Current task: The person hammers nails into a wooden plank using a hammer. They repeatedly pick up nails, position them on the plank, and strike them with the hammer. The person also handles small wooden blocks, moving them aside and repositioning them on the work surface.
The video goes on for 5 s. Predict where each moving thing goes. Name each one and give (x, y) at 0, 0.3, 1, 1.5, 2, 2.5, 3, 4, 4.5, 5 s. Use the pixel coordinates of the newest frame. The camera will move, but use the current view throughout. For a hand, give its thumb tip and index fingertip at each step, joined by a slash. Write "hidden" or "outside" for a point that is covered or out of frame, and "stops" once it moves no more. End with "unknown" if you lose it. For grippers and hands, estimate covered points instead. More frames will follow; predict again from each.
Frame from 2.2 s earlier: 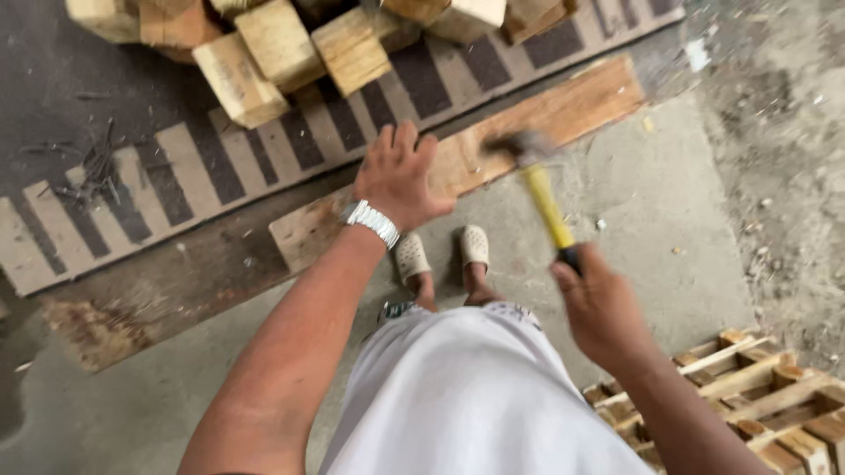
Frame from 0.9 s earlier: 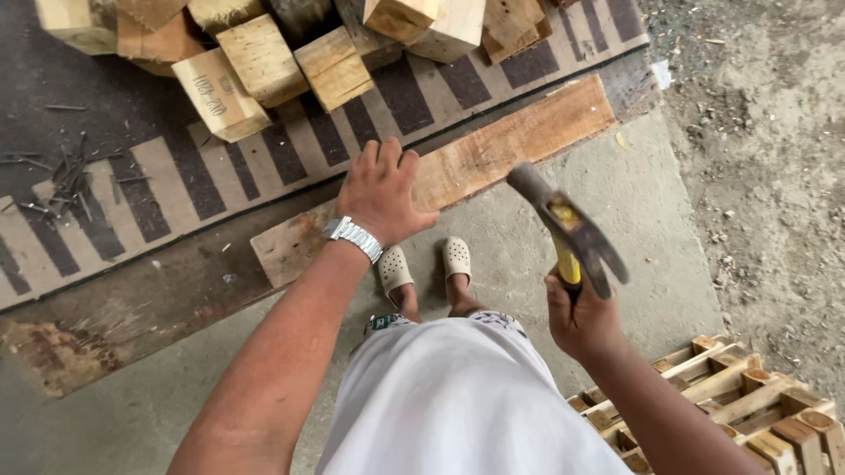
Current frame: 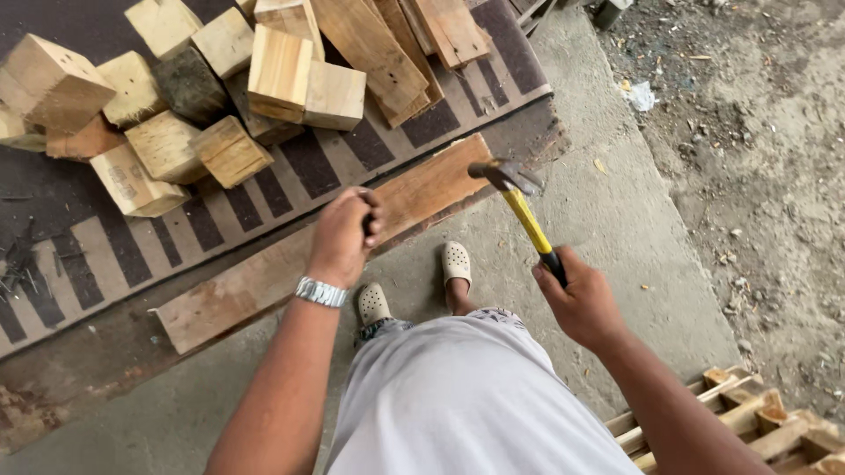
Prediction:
claw hammer with yellow and black handle: (524, 215) (514, 204) (529, 197) (525, 175) (539, 162) (556, 153) (555, 163) (509, 167) (556, 161) (570, 182)
handful of dark nails: (368, 222) (414, 213) (430, 177) (437, 173) (437, 174) hidden hidden hidden hidden hidden
left hand: (367, 205)/(376, 208) (412, 194)/(414, 191) (451, 164)/(446, 160) (450, 163)/(443, 159) (450, 165)/(446, 159) (380, 168)/(371, 161) (380, 172)/(374, 180) (381, 169)/(375, 178) (380, 173)/(374, 181) (376, 172)/(372, 174)
right hand: (537, 272)/(549, 275) (537, 244)/(553, 246) (550, 246)/(552, 253) (560, 227)/(558, 211) (561, 211)/(565, 194) (566, 212)/(571, 198) (556, 211)/(558, 203) (553, 226)/(557, 230) (555, 217)/(560, 213) (545, 203)/(552, 197)

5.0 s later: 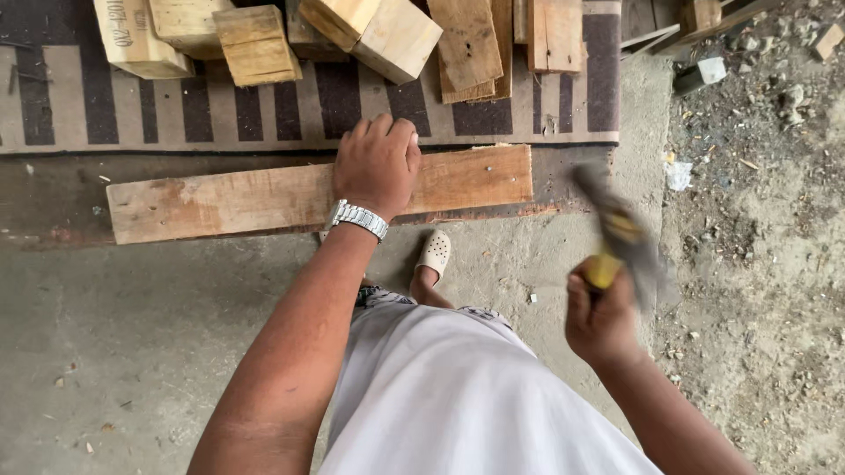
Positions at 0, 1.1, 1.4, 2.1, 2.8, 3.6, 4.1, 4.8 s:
claw hammer with yellow and black handle: (610, 251) (525, 209) (518, 215) (435, 242) (431, 244) (387, 249) (381, 251) (468, 262)
handful of dark nails: hidden (255, 234) (293, 219) (291, 169) (322, 180) hidden hidden hidden
left hand: (412, 140)/(407, 139) (241, 213)/(242, 203) (282, 192)/(289, 182) (316, 173)/(319, 176) (334, 187)/(334, 183) (341, 196)/(338, 185) (343, 197)/(339, 187) (291, 150)/(286, 158)
right hand: (575, 259)/(583, 255) (524, 261)/(537, 271) (507, 267)/(517, 277) (426, 302)/(429, 311) (418, 303)/(424, 314) (384, 310)/(396, 314) (380, 308)/(395, 318) (399, 333)/(398, 338)

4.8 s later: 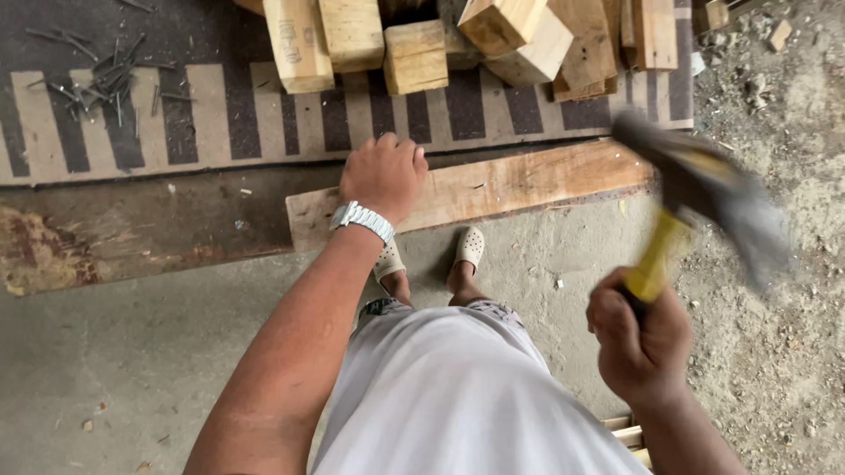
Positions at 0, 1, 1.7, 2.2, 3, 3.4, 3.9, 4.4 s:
claw hammer with yellow and black handle: (671, 227) (614, 278) (616, 236) (722, 350) (673, 315) (640, 269) (570, 265) (507, 239)
right hand: (605, 295)/(593, 302) (578, 292)/(560, 297) (594, 297)/(583, 297) (601, 310)/(588, 302) (575, 299)/(573, 314) (576, 301)/(573, 298) (552, 287)/(556, 295) (532, 278)/(545, 279)

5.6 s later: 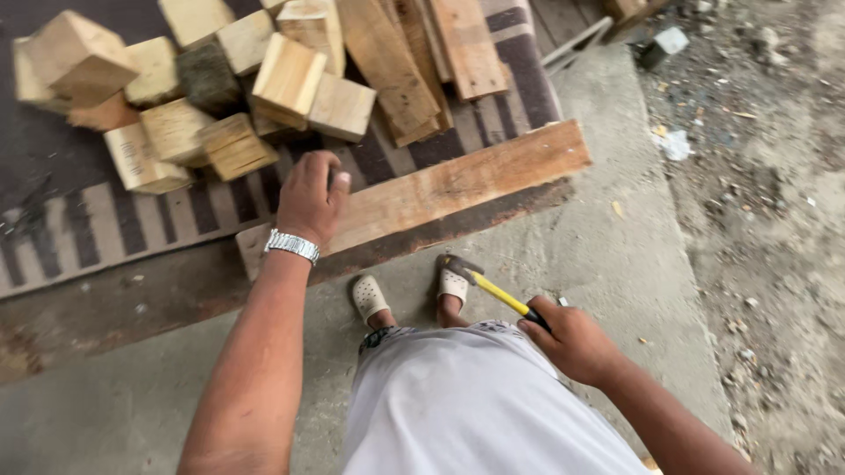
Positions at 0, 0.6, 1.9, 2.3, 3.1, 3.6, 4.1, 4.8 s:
claw hammer with yellow and black handle: (496, 293) (417, 277) (332, 277) (316, 267) (358, 272) (384, 317) (418, 340) (334, 268)
handful of dark nails: (331, 177) (257, 340) hidden hidden hidden hidden hidden hidden
left hand: (343, 179)/(332, 170) (237, 327)/(243, 320) (274, 237)/(277, 232) (282, 239)/(281, 232) (305, 288)/(266, 211) (305, 284)/(283, 221) stops
right hand: (524, 325)/(537, 323) (451, 303)/(472, 302) (351, 327)/(366, 311) (328, 313)/(342, 304) (349, 337)/(356, 332) (327, 359)/(338, 344) (373, 360)/(374, 334) (352, 312)/(366, 316)

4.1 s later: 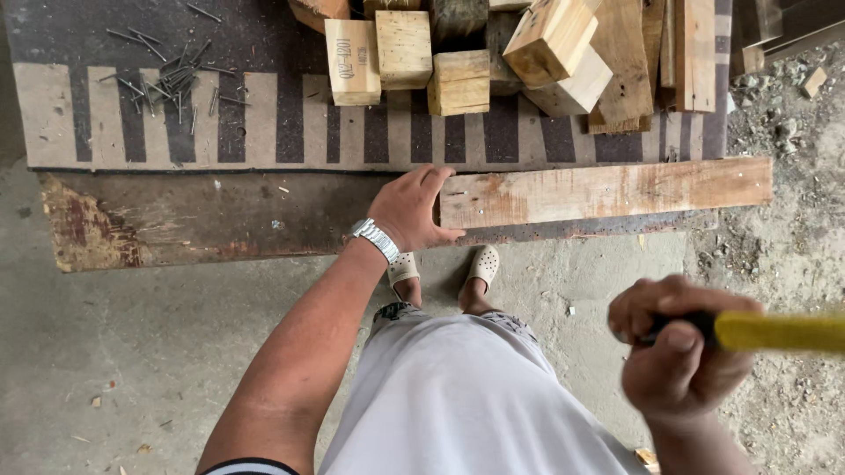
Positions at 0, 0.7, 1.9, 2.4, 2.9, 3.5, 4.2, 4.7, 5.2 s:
claw hammer with yellow and black handle: (772, 331) (506, 234) (566, 268) (497, 236) (487, 241) (536, 260) (613, 272) (625, 365) (600, 311)
long wooden plank with blocks attached: (605, 191) (605, 191) (603, 192) (602, 193) (604, 193) (601, 195) (614, 196) (614, 193) (515, 232)
left hand: (459, 240)/(447, 171) (465, 236)/(451, 167) (462, 238)/(448, 169) (463, 237)/(451, 168) (462, 237)/(450, 168) (463, 243)/(449, 171) (454, 241)/(444, 163) (554, 229)/(558, 168) (445, 311)/(402, 256)
right hand: (675, 337)/(666, 314) (524, 281)/(531, 288) (523, 276)/(531, 273) (508, 278)/(525, 286) (508, 283)/(521, 292) (534, 278)/(542, 278) (605, 307)/(617, 303) (606, 369)/(611, 373) unknown

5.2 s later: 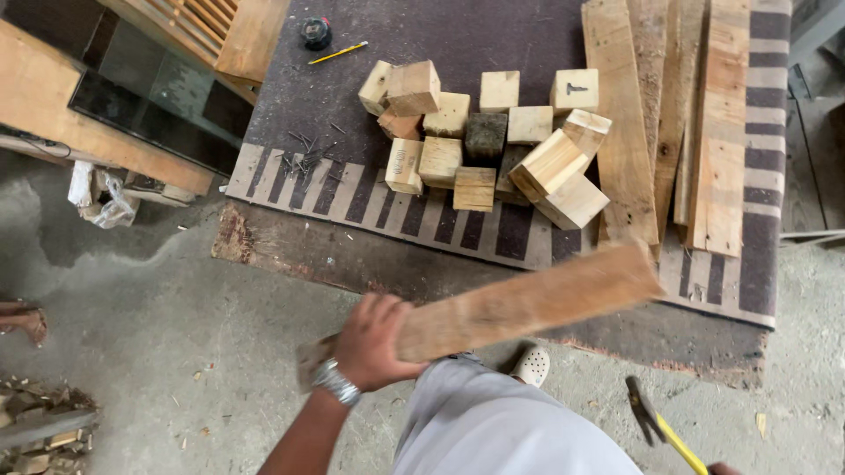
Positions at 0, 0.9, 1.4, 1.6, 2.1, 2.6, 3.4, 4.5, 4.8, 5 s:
claw hammer with yellow and black handle: (606, 445) (558, 303) stops
long wooden plank with blocks attached: (495, 314) (308, 86) stops
pale wooden block with stamped numbers: (404, 166) (404, 166) (404, 166) (404, 166) (409, 174) (395, 223) stops
yellowish wooden block with dark marks: (440, 161) (440, 161) (440, 161) (440, 161) (435, 175) (473, 193) (462, 280) (484, 309) stops
pale wooden block with nail holes: (448, 113) (448, 113) (448, 113) (448, 113) (448, 113) (448, 113) (460, 103) (457, 306) (457, 304) (452, 296)
left hand: (425, 366)/(406, 309) (306, 133)/(276, 104) (391, 123)/(375, 62) (431, 129)/(416, 60) (414, 169)/(394, 115) (456, 135)/(459, 72) (452, 143)/(455, 60) (446, 332)/(469, 281) (450, 332)/(472, 270) (440, 318)/(465, 260)

